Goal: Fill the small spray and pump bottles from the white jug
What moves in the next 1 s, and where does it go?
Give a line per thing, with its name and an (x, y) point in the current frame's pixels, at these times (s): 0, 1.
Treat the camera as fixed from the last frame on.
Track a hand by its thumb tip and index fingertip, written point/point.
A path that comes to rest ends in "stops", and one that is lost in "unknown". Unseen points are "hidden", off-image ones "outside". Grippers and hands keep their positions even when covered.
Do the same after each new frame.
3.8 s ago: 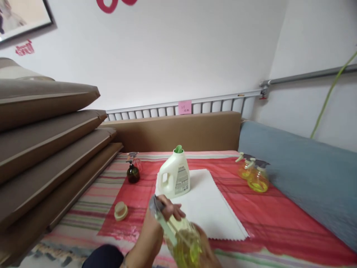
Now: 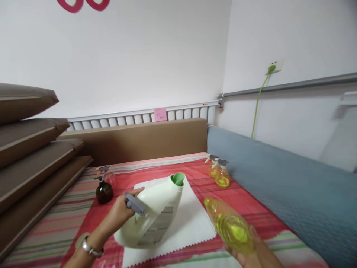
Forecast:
white jug with green spout: (152, 214) (164, 227)
yellow translucent spray bottle: (231, 227) (228, 192)
grey trigger spray head: (135, 204) (155, 214)
left hand: (136, 210)/(145, 192) (150, 218)/(163, 199)
right hand: (244, 223)/(229, 215) (232, 181)/(231, 176)

